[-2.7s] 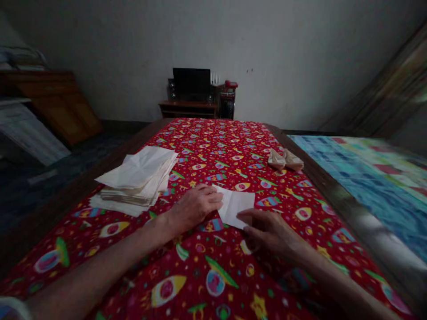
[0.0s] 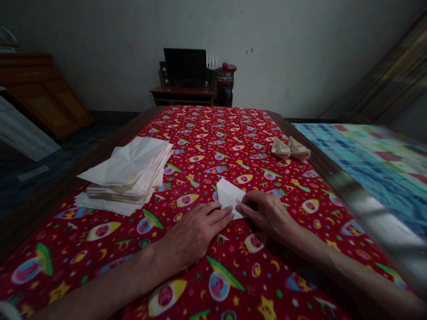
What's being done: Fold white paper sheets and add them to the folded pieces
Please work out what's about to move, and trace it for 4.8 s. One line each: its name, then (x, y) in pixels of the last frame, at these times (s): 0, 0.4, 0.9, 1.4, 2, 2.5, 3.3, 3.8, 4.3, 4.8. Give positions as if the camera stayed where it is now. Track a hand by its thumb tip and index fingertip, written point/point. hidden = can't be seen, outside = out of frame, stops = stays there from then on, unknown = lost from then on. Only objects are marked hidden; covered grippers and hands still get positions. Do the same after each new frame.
left hand: (216, 228)/(235, 216) (217, 229)/(237, 217) (216, 230)/(235, 217) (216, 229)/(235, 217) (212, 230)/(234, 223) (209, 223)/(233, 220) (214, 214)/(234, 206) (211, 208)/(230, 201) (227, 199)/(226, 193) (225, 198)/(232, 180)
right hand: (240, 207)/(246, 210) (246, 206)/(245, 209) (249, 254)/(238, 221) (257, 244)/(247, 224) (243, 236)/(228, 220) (243, 238)/(226, 221) (243, 236)/(227, 222) (251, 234)/(238, 219) (249, 212)/(252, 218) (249, 213)/(253, 199)

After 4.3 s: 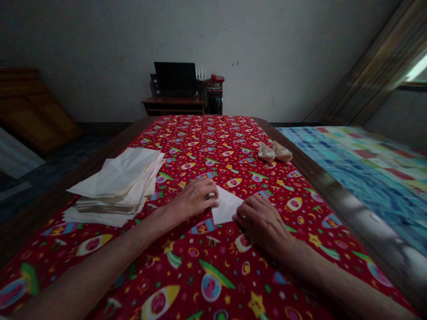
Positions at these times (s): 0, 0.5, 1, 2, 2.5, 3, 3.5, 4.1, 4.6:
folded white paper sheet: (225, 205) (227, 205) (221, 197) stops
left hand: (218, 203)/(217, 197) (217, 202)/(222, 184) (204, 197)/(209, 184) (210, 197)/(208, 187) (210, 196)/(211, 183) (211, 196)/(213, 184) (215, 193)/(217, 185) (212, 193)/(211, 196) (207, 201)/(210, 203)
right hand: (239, 214)/(242, 219) (239, 214)/(243, 201) (234, 193)/(231, 186) (235, 194)/(236, 187) (237, 192)/(240, 193) (232, 195)/(231, 187) (232, 193)/(233, 193) (235, 192)/(236, 197) (238, 204)/(232, 203)

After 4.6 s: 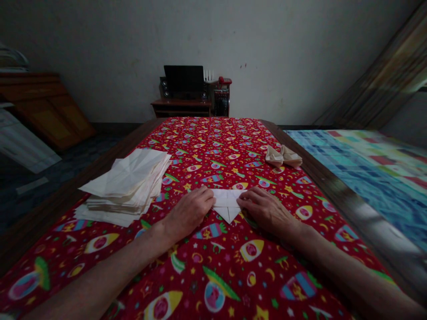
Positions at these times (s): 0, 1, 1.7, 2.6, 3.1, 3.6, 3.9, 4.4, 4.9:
folded white paper sheet: (228, 203) (228, 199) (226, 199) (227, 201) (228, 202) (228, 187) (228, 202) (227, 199) (227, 198)
left hand: (211, 205)/(214, 207) (229, 233)/(233, 209) (223, 228)/(228, 207) (213, 200)/(212, 183) (214, 203)/(211, 199) (215, 183)/(216, 186) (213, 202)/(215, 206) (213, 206)/(212, 211) (210, 198)/(206, 206)
right hand: (243, 209)/(237, 208) (253, 220)/(235, 207) (241, 225)/(225, 212) (240, 204)/(244, 202) (241, 201)/(242, 188) (251, 189)/(246, 191) (245, 208)/(245, 210) (247, 208)/(244, 213) (245, 197)/(248, 203)

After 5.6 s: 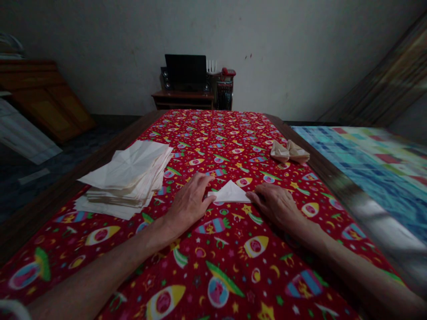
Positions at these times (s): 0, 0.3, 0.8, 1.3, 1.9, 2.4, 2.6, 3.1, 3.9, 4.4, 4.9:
folded white paper sheet: (231, 193) (234, 193) (233, 191) (232, 189) (231, 193) (230, 193) (227, 191) (226, 191) (222, 180) (230, 190) (228, 197)
left hand: (212, 195)/(215, 180) (221, 207)/(235, 203) (219, 215)/(237, 202) (224, 218)/(238, 205) (213, 218)/(221, 201) (203, 210)/(211, 199) (202, 207)/(210, 198) (201, 203)/(210, 192) (221, 188)/(222, 192) (214, 188)/(222, 170) (220, 195)/(227, 195)
right hand: (250, 194)/(257, 201) (250, 194)/(258, 201) (250, 195)/(257, 202) (233, 230)/(228, 197) (252, 231)/(245, 201) (247, 210)/(245, 210) (234, 207)/(233, 208) (235, 203)/(234, 204) (234, 192)/(233, 195) (244, 186)/(238, 183) (241, 195)/(238, 196)

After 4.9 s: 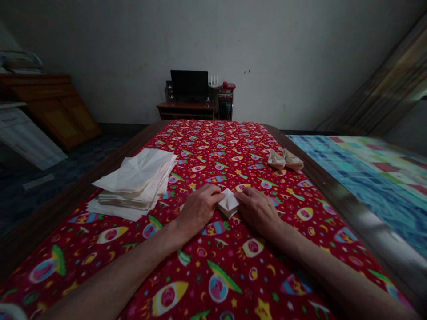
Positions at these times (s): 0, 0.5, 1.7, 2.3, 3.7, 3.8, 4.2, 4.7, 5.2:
left hand: (220, 200)/(227, 199) (225, 211)/(228, 211) (215, 214)/(233, 199) (221, 213)/(231, 201) (219, 210)/(225, 208) (218, 211)/(225, 208) (220, 207)/(221, 207) (219, 200)/(216, 204) (219, 199)/(216, 203)
right hand: (240, 200)/(237, 201) (242, 207)/(239, 206) (235, 215)/(232, 212) (237, 215)/(234, 215) (235, 214)/(225, 198) (236, 216)/(227, 199) (242, 211)/(236, 212) (240, 204)/(243, 209) (238, 202)/(242, 206)

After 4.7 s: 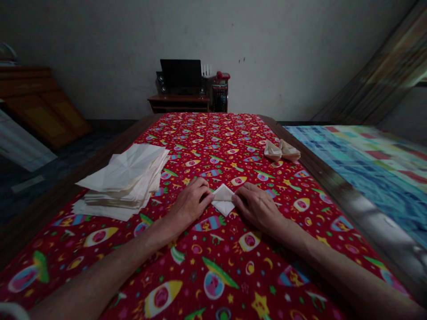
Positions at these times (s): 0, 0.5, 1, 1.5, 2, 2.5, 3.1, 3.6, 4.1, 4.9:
left hand: (214, 194)/(211, 199) (213, 193)/(211, 198) (213, 194)/(213, 191) (201, 190)/(213, 184) (212, 199)/(213, 198) (211, 196)/(209, 200) (210, 194)/(208, 198) (210, 194)/(208, 198) (211, 194)/(214, 185) (205, 209)/(226, 195)
right hand: (235, 197)/(238, 203) (234, 196)/(238, 200) (234, 195)/(228, 190) (234, 209)/(219, 201) (236, 209)/(217, 197) (236, 196)/(237, 197) (235, 194)/(237, 196) (236, 195)/(237, 195) (235, 193)/(236, 193) (231, 214)/(221, 199)

